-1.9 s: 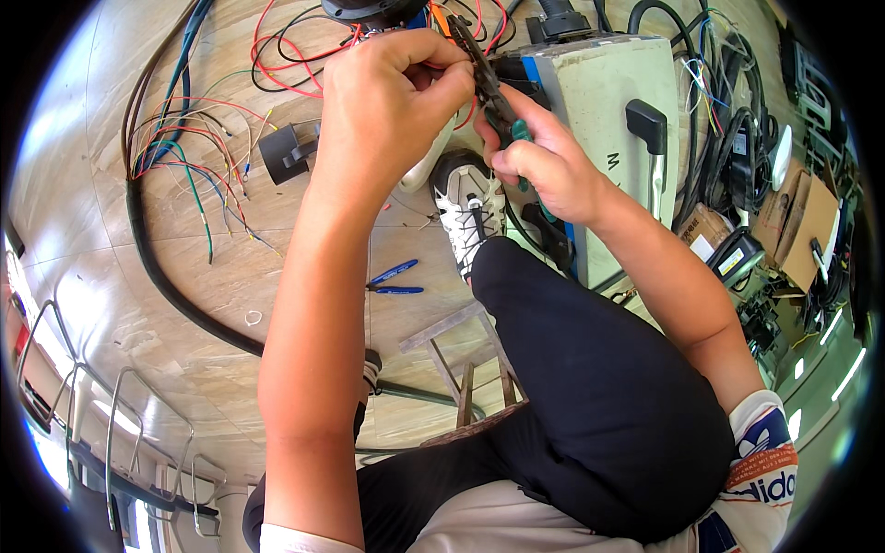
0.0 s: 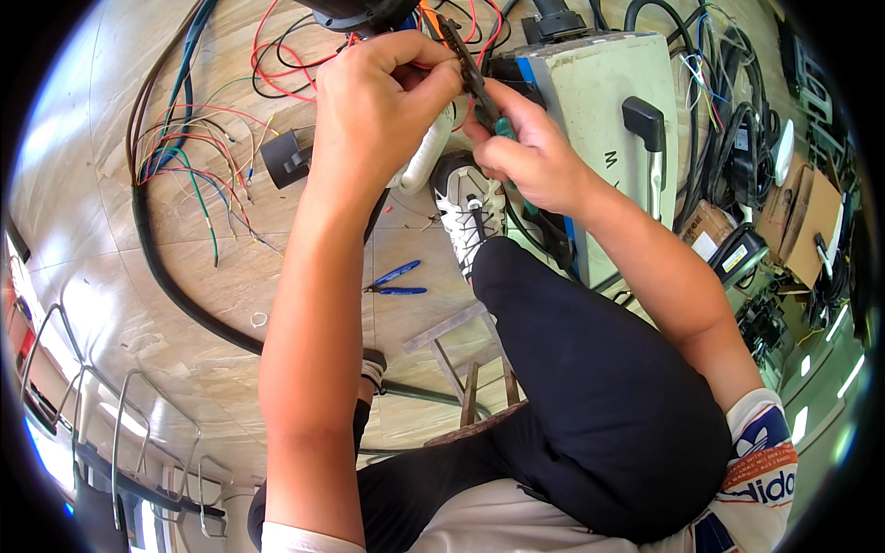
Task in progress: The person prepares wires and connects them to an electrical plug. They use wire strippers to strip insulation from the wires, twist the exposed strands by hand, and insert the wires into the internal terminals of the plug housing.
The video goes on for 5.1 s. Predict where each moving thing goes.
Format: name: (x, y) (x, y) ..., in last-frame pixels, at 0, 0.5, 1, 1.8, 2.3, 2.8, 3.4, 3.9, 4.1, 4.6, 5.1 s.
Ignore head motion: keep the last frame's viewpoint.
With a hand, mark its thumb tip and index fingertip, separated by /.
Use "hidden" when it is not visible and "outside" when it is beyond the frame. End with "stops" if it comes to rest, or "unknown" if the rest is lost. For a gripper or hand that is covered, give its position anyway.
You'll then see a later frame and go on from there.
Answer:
green-handled wire strippers: (483, 97) (485, 101) (488, 105) (488, 105) (487, 103) (488, 102) (486, 107) (487, 107) (509, 100) (475, 218) (440, 231)
thin red plug wires: (460, 66) (464, 67) (464, 63) (465, 66) (464, 66) (465, 63) (463, 62) (462, 64) (452, 58) (393, 55) (360, 68)
left hand: (449, 72)/(443, 67) (452, 70)/(449, 67) (454, 63)/(448, 63) (454, 69)/(448, 70) (454, 70)/(445, 72) (456, 62)/(449, 66) (455, 65)/(450, 64) (455, 65)/(448, 66) (445, 60)/(439, 60) (381, 61)/(374, 48) (347, 64)/(344, 70)
right hand: (483, 147)/(446, 91) (477, 146)/(447, 110) (475, 149)/(442, 103) (478, 150)/(446, 97) (477, 145)/(448, 103) (477, 144)/(445, 104) (472, 147)/(437, 114) (470, 145)/(441, 110) (494, 117)/(473, 91) (493, 233)/(464, 183) (465, 232)/(438, 210)

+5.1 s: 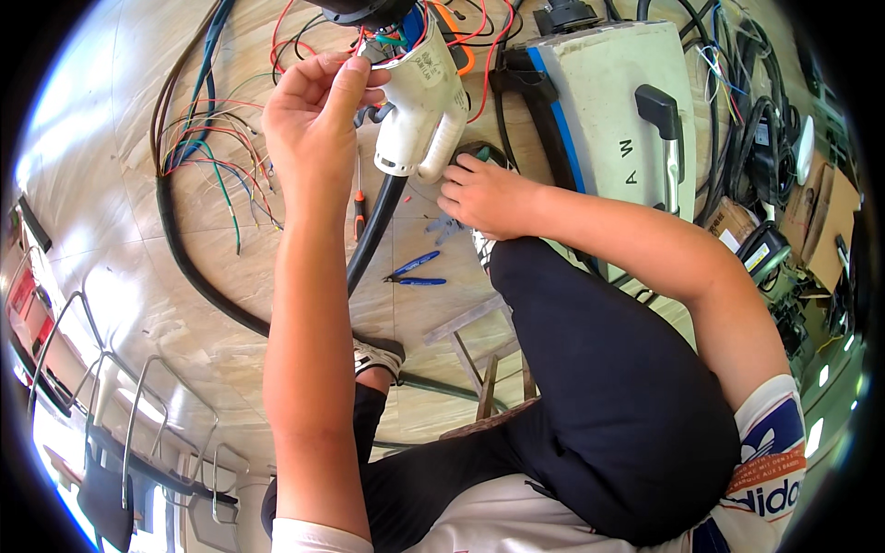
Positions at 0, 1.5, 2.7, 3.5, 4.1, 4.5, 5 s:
green-handled wire strippers: (458, 221) (451, 203) stops
thin red plug wires: (371, 61) (346, 88) (357, 98) (351, 100) (342, 89) (360, 79) (347, 59)
left hand: (358, 57)/(356, 63) (337, 91)/(334, 79) (359, 111)/(349, 127) (336, 98)/(351, 118) (333, 87)/(332, 73) (359, 69)/(355, 70) (324, 63)/(342, 47)
right hand: (484, 223)/(457, 201) (363, 92)/(350, 77) (393, 104)/(371, 96) (381, 98)/(366, 90) (376, 99)/(369, 85) (380, 92)/(372, 83) (368, 85)/(375, 82)

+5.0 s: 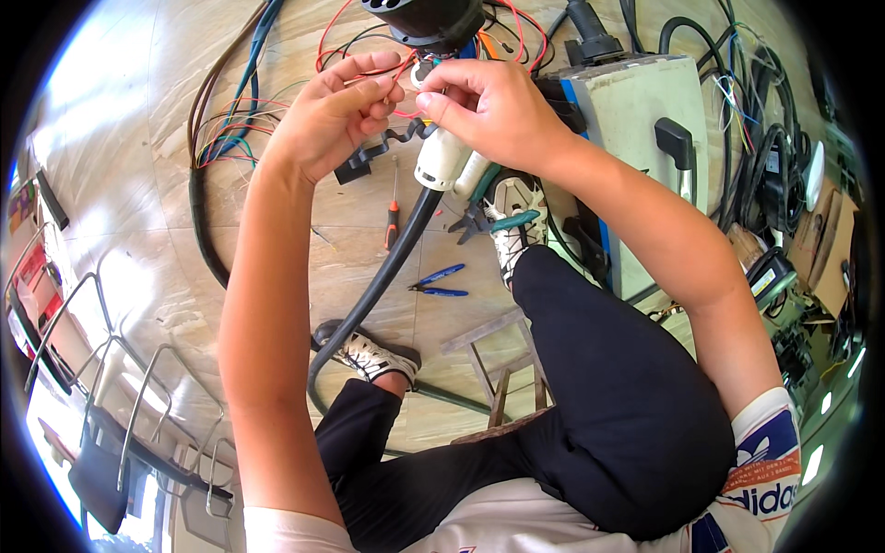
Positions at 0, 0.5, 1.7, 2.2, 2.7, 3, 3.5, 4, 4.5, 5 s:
thin red plug wires: (404, 77) (423, 84) (439, 86) (439, 87) (440, 89) (439, 90) (438, 91) (431, 93) (415, 105) (413, 90)
left hand: (382, 79)/(397, 65) (406, 82)/(409, 60) (429, 83)/(429, 67) (431, 87)/(428, 67) (430, 90)/(429, 70) (431, 91)/(429, 71) (429, 91)/(427, 71) (413, 91)/(420, 74) (415, 116)/(401, 94) (411, 104)/(404, 102)
right hand: (424, 105)/(429, 102) (433, 89)/(434, 108) (452, 91)/(460, 111) (450, 93)/(459, 112) (449, 95)/(458, 112) (447, 97)/(457, 111) (446, 98)/(457, 112) (442, 103)/(446, 115) (431, 112)/(420, 107) (424, 99)/(414, 89)

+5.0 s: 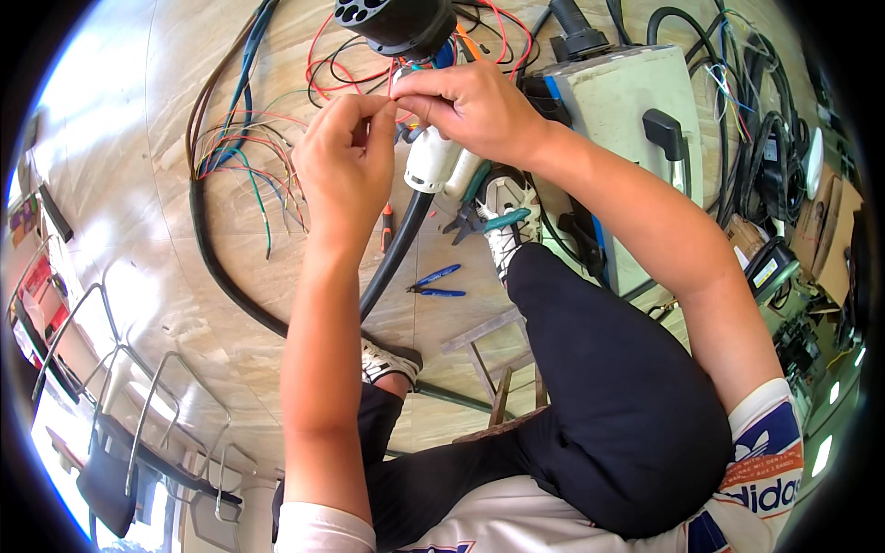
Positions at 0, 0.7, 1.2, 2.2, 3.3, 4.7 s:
green-handled wire strippers: (473, 218) (473, 218) (473, 218) (473, 218) (473, 218) (430, 359)
thin red plug wires: (391, 97) (378, 110) (378, 108) (374, 112) (390, 85) (418, 59)
left hand: (390, 110)/(384, 109) (362, 103)/(386, 126) (385, 122)/(373, 124) (366, 132)/(357, 121) (402, 102)/(386, 79) (389, 357)/(428, 298)
right hand: (403, 105)/(393, 95) (403, 122)/(390, 106) (402, 121)/(391, 111) (400, 115)/(385, 104) (423, 112)/(405, 79) (466, 309)/(466, 304)

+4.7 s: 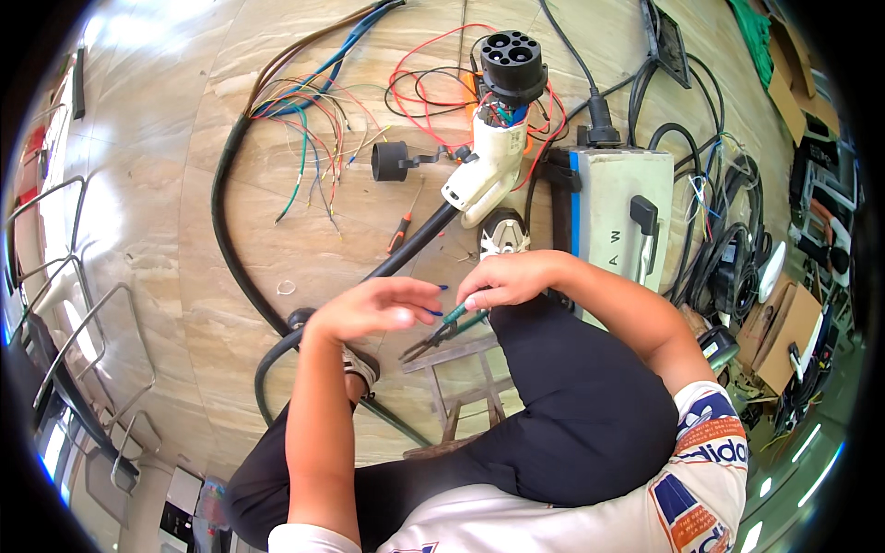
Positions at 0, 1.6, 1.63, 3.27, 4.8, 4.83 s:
green-handled wire strippers: (442, 332) (289, 234) (292, 232) (287, 239) stops
black plug cap with strap: (390, 162) (390, 162) (390, 162) (390, 162) (395, 66) (401, 60)
left hand: (408, 322)/(436, 292) (294, 243)/(282, 227) (294, 244)/(282, 227) (380, 454)/(368, 432) (374, 465)/(363, 434) (374, 465)/(363, 433)
right hand: (469, 307)/(463, 308) (504, 198)/(517, 174) (504, 196)/(518, 172) (488, 183)/(494, 172) (393, 85)/(404, 74) (398, 78)/(410, 68)

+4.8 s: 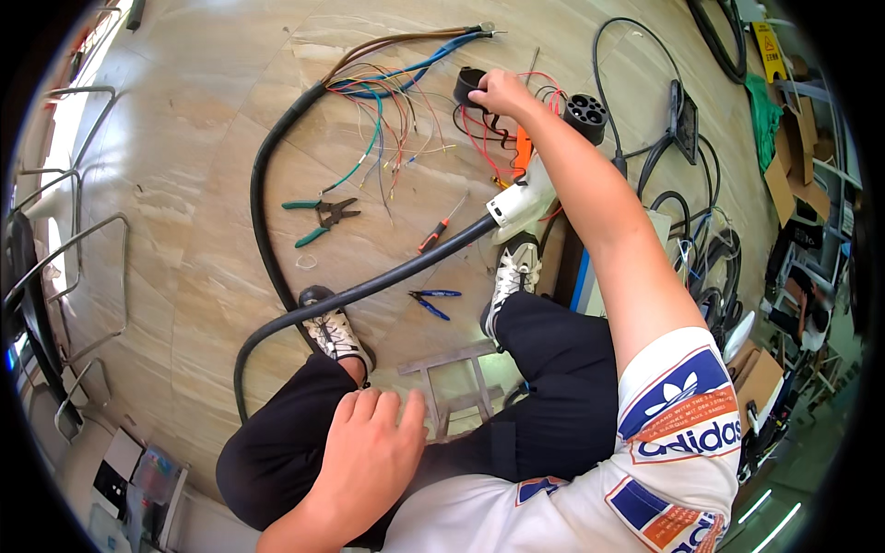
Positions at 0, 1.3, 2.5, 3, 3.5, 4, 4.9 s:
black plug cap with strap: (472, 86) (486, 101) stops
left hand: (414, 434)/(413, 399) (436, 420)/(438, 402) (422, 394)/(426, 375) (434, 412)/(429, 397) (435, 410)/(428, 395) (416, 392)/(407, 379) (372, 296)/(365, 280)
right hand: (467, 100)/(477, 95) (510, 459)/(509, 442) (461, 427)/(459, 418) outside outside (478, 468)/(476, 460) (468, 482)/(468, 472)

